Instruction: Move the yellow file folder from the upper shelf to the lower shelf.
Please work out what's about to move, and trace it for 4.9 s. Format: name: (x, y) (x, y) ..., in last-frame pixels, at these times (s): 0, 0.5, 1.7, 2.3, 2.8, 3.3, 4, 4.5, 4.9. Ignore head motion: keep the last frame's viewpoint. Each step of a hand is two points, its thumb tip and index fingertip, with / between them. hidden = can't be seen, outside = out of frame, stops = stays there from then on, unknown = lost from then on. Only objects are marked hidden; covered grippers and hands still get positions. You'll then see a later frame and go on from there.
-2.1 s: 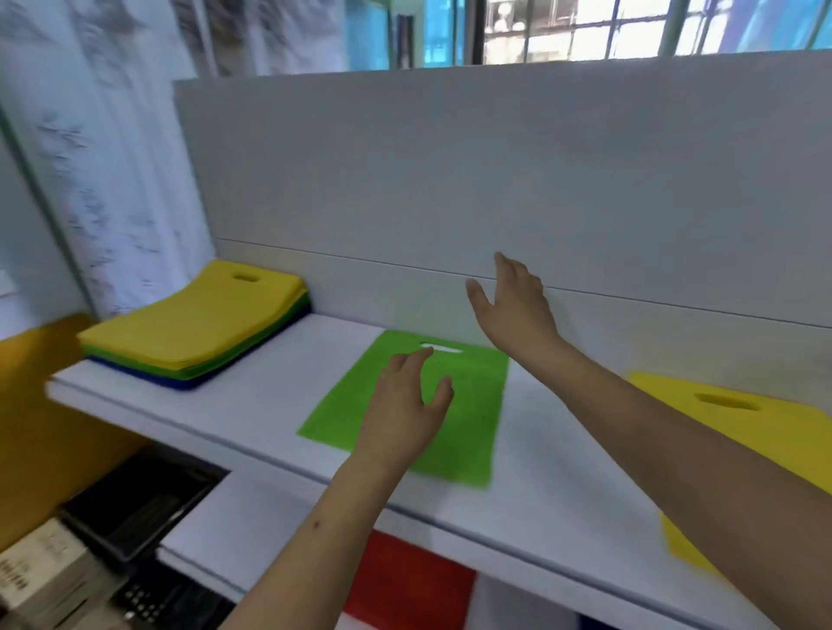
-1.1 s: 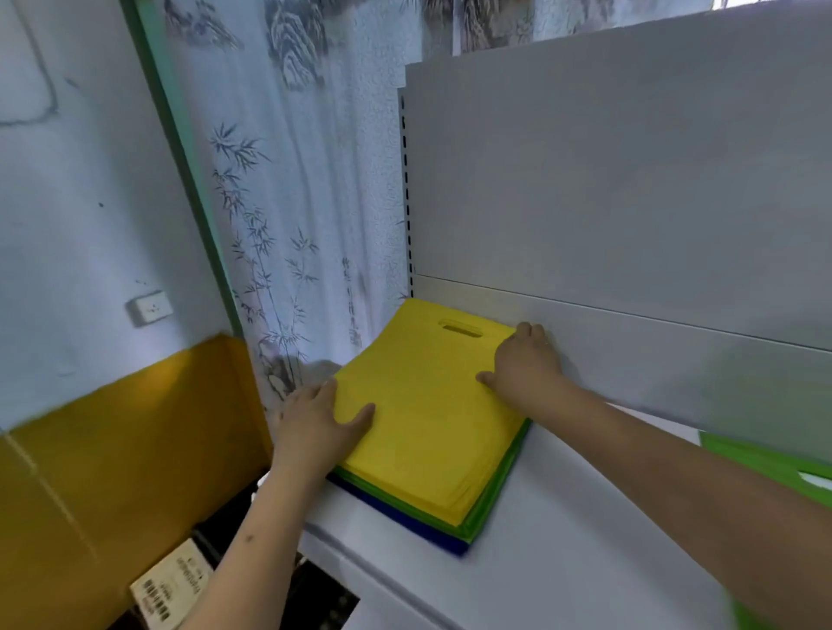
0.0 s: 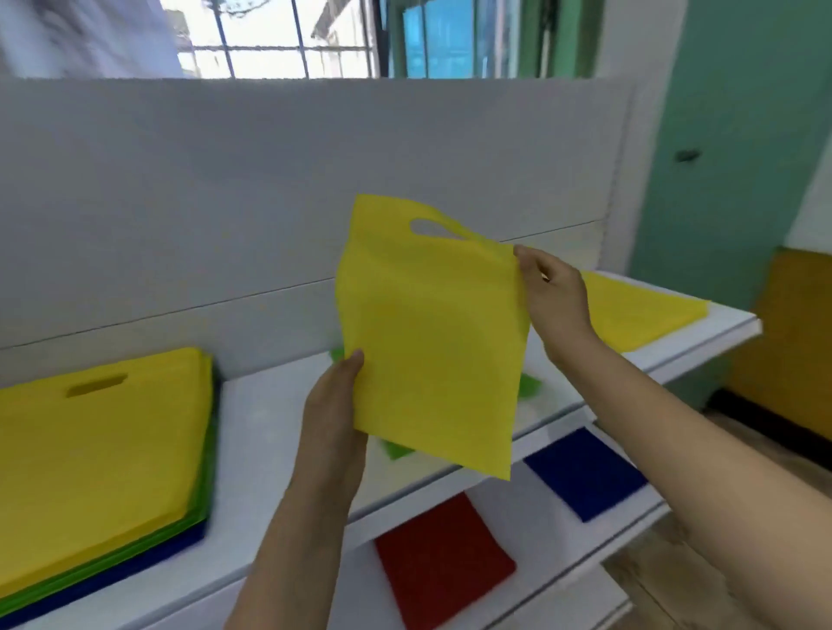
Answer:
yellow bag with cut-out handle: (435, 338) (652, 312) (607, 322) (526, 293) stops
yellow bag with cut-out handle: (91, 468) (91, 468) (91, 468) (91, 468) (91, 468) (91, 468) (126, 467) (147, 402) (344, 362)
left hand: (376, 354)/(382, 345) (589, 312)/(592, 311) (574, 286)/(535, 292) (575, 291)/(536, 292) (286, 359)/(239, 352) (9, 433)/outside (63, 414)/(39, 389) (49, 335)/(66, 312) (270, 284)/(279, 280)
right hand: (532, 254)/(522, 246) (712, 258)/(694, 238) (621, 274)/(641, 281) (618, 267)/(614, 269) (415, 373)/(405, 329) (164, 454)/(195, 398) (117, 479)/(161, 426) (179, 430)/(180, 402) (401, 399)/(390, 367)

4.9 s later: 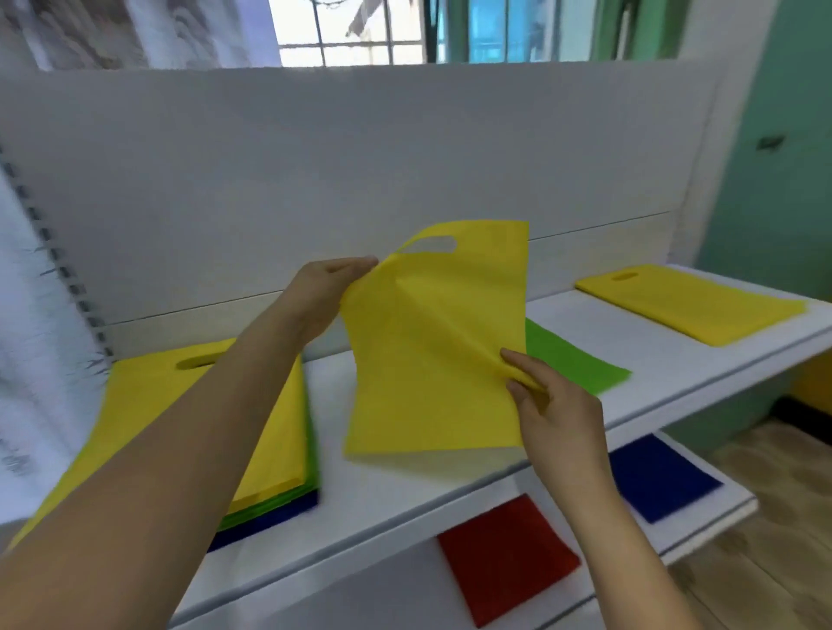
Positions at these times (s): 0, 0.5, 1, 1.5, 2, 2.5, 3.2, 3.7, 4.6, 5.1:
yellow bag with cut-out handle: (439, 344) (655, 317) (673, 310) (669, 322) (668, 321) (669, 313) (646, 299) stops
yellow bag with cut-out handle: (162, 409) (162, 409) (162, 409) (162, 409) (162, 409) (162, 409) (162, 409) (162, 409) (196, 431) (280, 362)
left hand: (372, 266)/(376, 263) (603, 234)/(600, 224) (610, 250)/(607, 240) (597, 272)/(609, 259) (600, 297)/(608, 276) (593, 295)/(594, 279) (466, 327)/(428, 303) (224, 408)/(183, 384) (164, 385)/(153, 373) (237, 305)/(242, 291)
right hand: (512, 380)/(501, 347) (802, 319)/(800, 290) (780, 288)/(786, 273) (755, 289)/(751, 281) (778, 323)/(748, 282) (775, 315)/(756, 295) (647, 365)/(620, 317) (394, 456)/(391, 384) (255, 444)/(259, 415) (379, 398)/(370, 366)

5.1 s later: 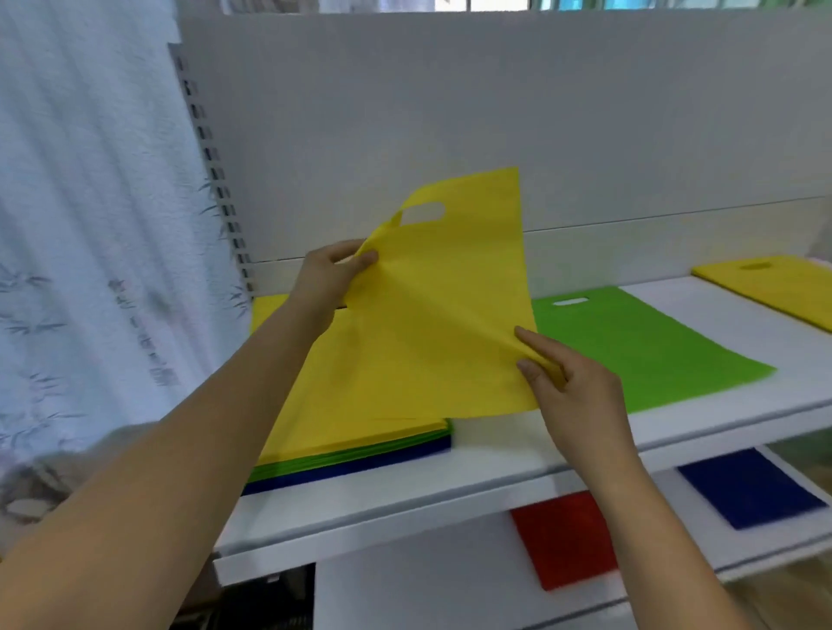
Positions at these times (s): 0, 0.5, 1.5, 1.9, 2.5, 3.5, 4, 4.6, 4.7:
yellow bag with cut-out handle: (435, 312) (788, 301) (831, 305) (831, 311) (549, 276) stops
yellow bag with cut-out handle: (325, 409) (325, 409) (325, 409) (325, 409) (325, 409) (325, 409) (325, 409) (314, 367) (340, 337)
left hand: (380, 255)/(381, 242) (649, 230)/(649, 204) (728, 249)/(725, 242) (720, 268)/(718, 254) (727, 259)/(724, 232) (376, 328)/(346, 309) (287, 314)/(267, 284) (300, 298)/(302, 286) (312, 271)/(316, 264)
right hand: (530, 358)/(522, 326) outside outside outside outside (528, 408)/(515, 359) (370, 380)/(394, 326) (389, 364)/(389, 348) (418, 353)/(416, 330)

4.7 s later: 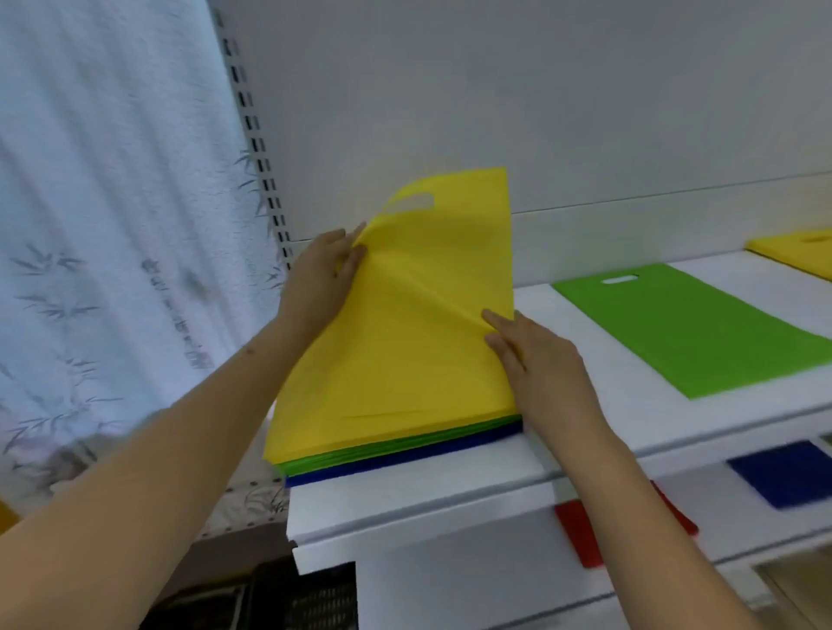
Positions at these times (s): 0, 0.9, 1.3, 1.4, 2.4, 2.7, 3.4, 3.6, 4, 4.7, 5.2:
yellow bag with cut-out handle: (416, 318) outside outside outside outside stops
yellow bag with cut-out handle: hidden (375, 356) (375, 356) (375, 356) (375, 356) (375, 356) (375, 356) (375, 356) (370, 352) (684, 315) outside
left hand: (364, 248)/(363, 241) (805, 153)/(801, 157) (812, 190)/(793, 192) (801, 199)/(786, 205) (739, 245)/(701, 230) (605, 280)/(559, 266) (330, 298)/(300, 274) (328, 295)/(303, 263) (337, 298)/(335, 300) (620, 191)/(616, 183) outside
right hand: (487, 334)/(480, 310) outside outside outside outside (723, 331)/(698, 302) (424, 363)/(429, 313) (411, 373)/(425, 317) (427, 342)/(419, 334) (800, 325)/(791, 311) outside

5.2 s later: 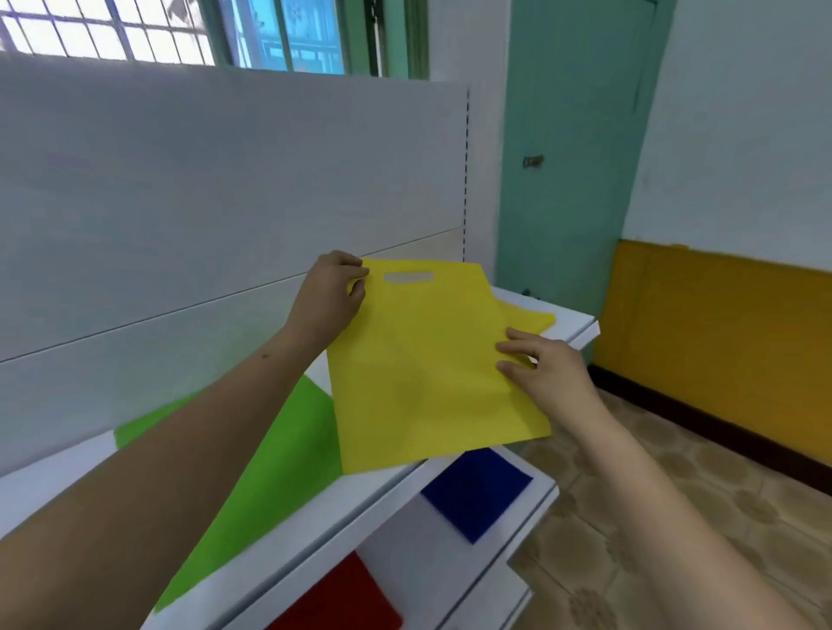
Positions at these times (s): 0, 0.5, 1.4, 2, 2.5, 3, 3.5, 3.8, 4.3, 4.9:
yellow bag with cut-out handle: (426, 364) (466, 319) (387, 333) (387, 333) (387, 333) (387, 333) (387, 333) (387, 333) (387, 333) hidden
yellow bag with cut-out handle: outside outside outside outside outside outside outside (100, 479) (386, 388) (454, 336)
left hand: (357, 282)/(362, 271) (396, 300)/(396, 296) (367, 312)/(363, 283) outside outside outside outside outside (289, 311)/(303, 288) (377, 296)/(394, 287)
right hand: (497, 363)/(493, 346) (502, 299)/(495, 293) (459, 292)/(460, 280) (104, 550)/(127, 464) outside outside outside (35, 541)/(86, 500) (482, 356)/(473, 337) (507, 293)/(500, 285)

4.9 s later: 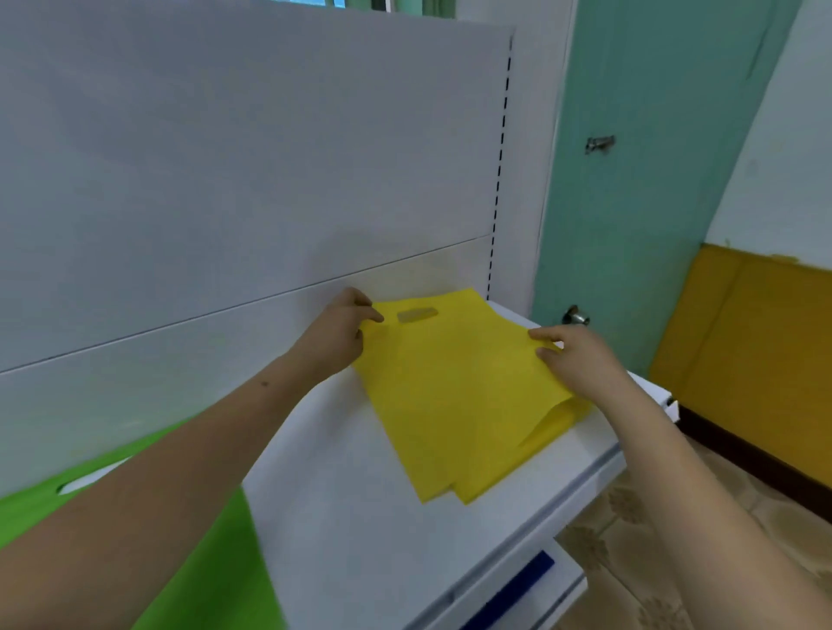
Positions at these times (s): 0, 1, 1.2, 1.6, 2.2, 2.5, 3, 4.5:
yellow bag with cut-out handle: (462, 387) (452, 370) (452, 370) (452, 370) (452, 370) (452, 370) (452, 370) hidden
yellow bag with cut-out handle: outside outside outside outside outside outside outside (476, 392)
left hand: (354, 333)/(381, 320) (311, 367)/(309, 315) (138, 441)/(103, 377) unknown
right hand: (539, 347)/(530, 330) (454, 356)/(460, 322) (293, 463)/(309, 391) unknown

